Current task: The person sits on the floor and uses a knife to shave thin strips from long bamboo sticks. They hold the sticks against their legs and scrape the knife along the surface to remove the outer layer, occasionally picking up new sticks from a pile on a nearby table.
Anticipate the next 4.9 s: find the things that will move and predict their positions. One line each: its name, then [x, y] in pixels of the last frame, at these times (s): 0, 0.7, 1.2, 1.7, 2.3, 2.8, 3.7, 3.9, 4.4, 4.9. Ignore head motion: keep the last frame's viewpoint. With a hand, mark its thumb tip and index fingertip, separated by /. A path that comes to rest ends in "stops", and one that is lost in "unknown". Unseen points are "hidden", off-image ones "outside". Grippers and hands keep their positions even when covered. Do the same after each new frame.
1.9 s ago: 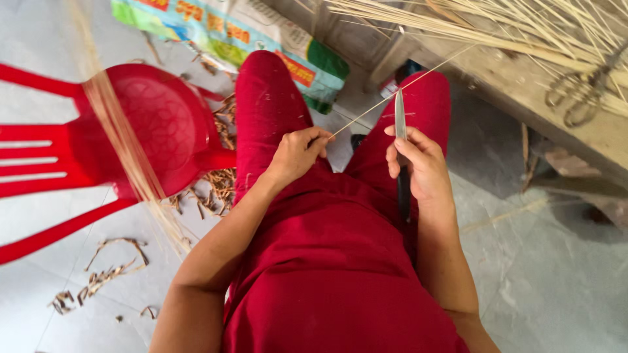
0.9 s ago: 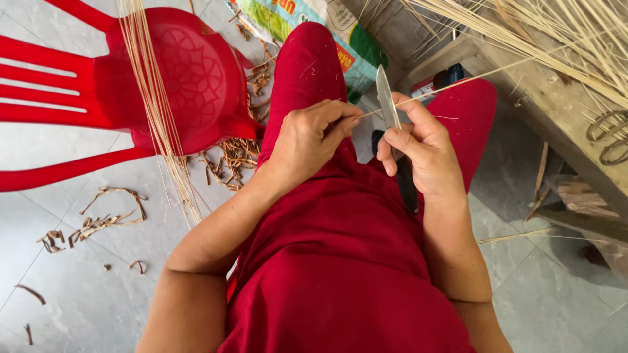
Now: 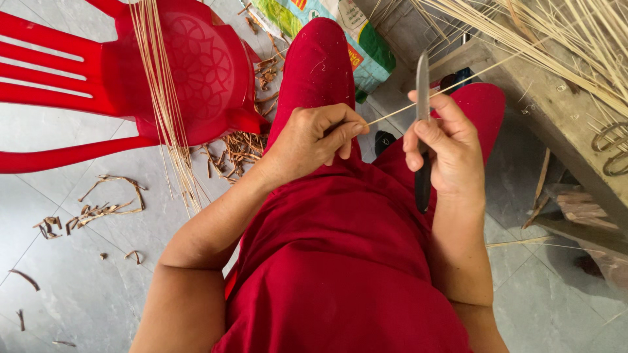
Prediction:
black-handled knife: [423, 132] [432, 132] [436, 129] [420, 128] [430, 130] [420, 126] [417, 128] [428, 125] [424, 131] [451, 131]
thin bamboo strip: [451, 87] [452, 93] [460, 84] [439, 85] [424, 94] [417, 90] [418, 88] [425, 89] [526, 64] [515, 81]
left hand: [359, 124]/[365, 130] [350, 128]/[355, 131] [325, 118]/[328, 120] [332, 122]/[335, 126] [304, 51]/[304, 47] [305, 32]/[300, 38] [302, 31]/[299, 45] [287, 32]/[288, 47] [398, 113]/[406, 106] [374, 126]/[384, 129]
right hand: [422, 122]/[415, 98] [432, 120]/[426, 95] [435, 116]/[431, 91] [418, 117]/[411, 89] [429, 113]/[430, 85] [418, 109]/[416, 83] [414, 110]/[412, 86] [428, 108]/[428, 82] [418, 121]/[417, 94] [452, 117]/[452, 89]

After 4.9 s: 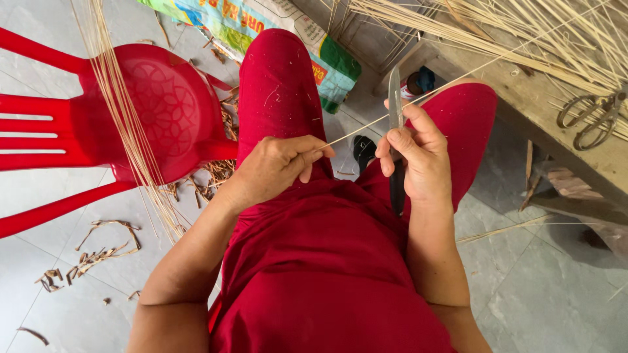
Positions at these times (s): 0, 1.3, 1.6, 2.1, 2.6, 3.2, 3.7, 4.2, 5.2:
black-handled knife: [396, 142] [404, 141] [393, 144] [372, 122] [374, 106] [355, 117] [366, 110] [365, 106] [395, 89]
thin bamboo strip: [442, 88] [391, 115] [391, 115] [356, 99] [362, 78] [343, 93] [297, 123] [303, 115] [278, 125]
left hand: [320, 151]/[333, 151] [316, 150]/[325, 147] [315, 151]/[324, 149] [312, 134]/[321, 130] [292, 135]/[301, 131] [301, 129]/[310, 124] [279, 137]/[286, 135] [286, 125]/[293, 125] [261, 136]/[266, 133]
right hand: [394, 130]/[390, 102] [403, 130]/[399, 103] [388, 133]/[382, 112] [365, 114]/[358, 92] [367, 91]/[362, 73] [348, 105]/[339, 90] [358, 95]/[352, 76] [357, 90]/[351, 71] [394, 69]/[391, 50]

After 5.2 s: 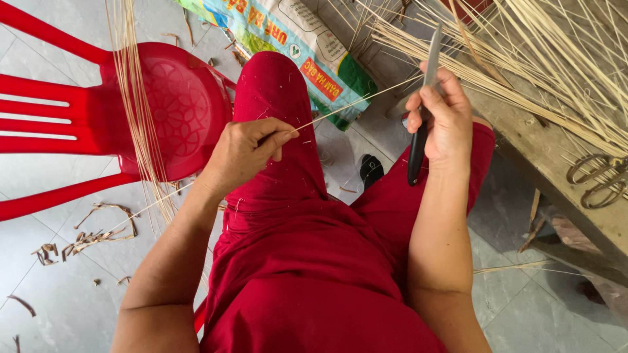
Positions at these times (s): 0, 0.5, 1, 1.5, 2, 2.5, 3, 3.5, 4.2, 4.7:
black-handled knife: [425, 106] [395, 121] [389, 126] [393, 123] [430, 112] [445, 108] [383, 121] [386, 117] [385, 117] [391, 118]
thin bamboo strip: [304, 126] [318, 115] [331, 119] [329, 122] [333, 115] [330, 107] [324, 106] [338, 107] [365, 97] [374, 92]
left hand: [288, 135]/[292, 132] [304, 125]/[309, 121] [358, 108]/[357, 101] [354, 85]/[353, 89] [319, 80]/[319, 85] [286, 83]/[282, 62] [317, 115]/[319, 105] [327, 119]/[331, 107] [338, 118]/[344, 113] [340, 116]/[346, 110]
right hand: [426, 86]/[426, 67] [392, 110]/[392, 73] [388, 114]/[382, 79] [394, 114]/[388, 79] [439, 97]/[445, 67] [461, 93]/[471, 60] [378, 111]/[376, 78] [378, 104]/[376, 76] [379, 108]/[373, 83] [386, 105]/[379, 81]

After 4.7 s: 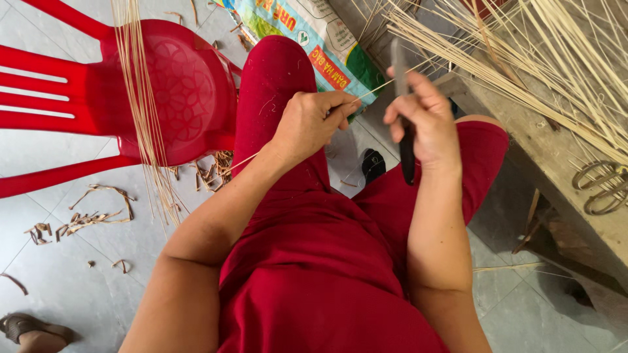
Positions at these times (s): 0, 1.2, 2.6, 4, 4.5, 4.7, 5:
black-handled knife: [403, 111] [422, 106] [405, 112] [424, 103] [419, 110] [400, 113] [406, 111]
thin bamboo strip: [388, 82] [396, 85] [385, 86] [412, 76] [416, 76] [414, 72] [413, 71]
left hand: [351, 106]/[358, 101] [343, 117]/[350, 123] [363, 104]/[368, 104] [366, 103]/[371, 112] [360, 104]/[367, 108] stops
right hand: [399, 97]/[393, 71] [419, 89]/[416, 65] [401, 101]/[395, 74] [421, 87]/[418, 62] [412, 97]/[409, 69] [394, 101]/[387, 79] [401, 102]/[395, 75]

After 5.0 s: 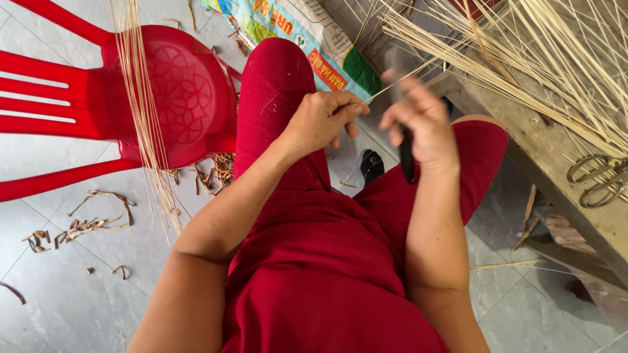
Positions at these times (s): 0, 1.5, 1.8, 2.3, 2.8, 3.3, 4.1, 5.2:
black-handled knife: [401, 115] [404, 112] [385, 121] [390, 118] [390, 125] [398, 121] [394, 116] [400, 117]
thin bamboo strip: [407, 76] [417, 73] [418, 68] [417, 69] [417, 71] [416, 77] stops
left hand: [359, 107]/[365, 111] [356, 112]/[358, 114] [359, 107]/[361, 109] [348, 111]/[353, 112] [349, 116]/[355, 113] [346, 117]/[344, 117] [349, 113]/[347, 114] [349, 113]/[350, 114]
right hand: [396, 106]/[390, 79] [398, 97]/[393, 77] [381, 112]/[374, 86] [383, 107]/[375, 85] [382, 112]/[376, 88] [391, 104]/[389, 81] [386, 102]/[382, 79] [395, 104]/[394, 75]

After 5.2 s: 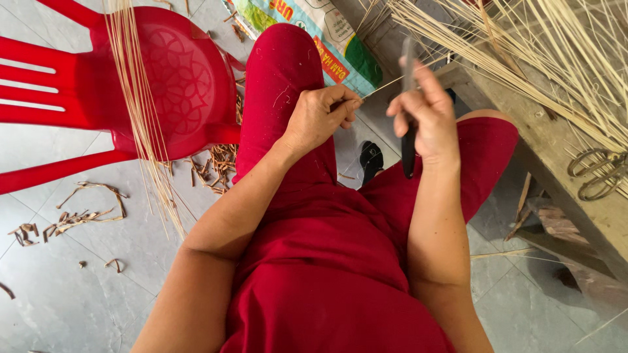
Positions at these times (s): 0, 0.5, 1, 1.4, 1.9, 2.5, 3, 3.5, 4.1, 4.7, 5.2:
black-handled knife: [408, 108] [409, 105] [425, 103] [459, 101] [420, 110] [441, 111] [437, 118] [457, 88] [501, 76] [508, 75] [520, 75]
thin bamboo strip: [422, 67] [423, 67] [435, 64] [412, 82] [367, 93] [117, 143] hidden hidden hidden hidden hidden
left hand: [356, 103]/[356, 104] [358, 103]/[357, 106] [351, 105]/[352, 105] [287, 119]/[289, 118] [353, 113]/[364, 108] [115, 136]/[113, 130] [139, 143]/[133, 143] [169, 94]/[160, 71] outside outside outside
right hand: [404, 95]/[404, 65] [404, 90]/[400, 69] [424, 86]/[429, 55] [477, 76]/[484, 49] [425, 90]/[426, 62] [458, 85]/[455, 66] [449, 88]/[449, 66] [467, 60]/[462, 42] [542, 31]/[523, 19] [547, 29]/[526, 19] [562, 34]/[543, 19]

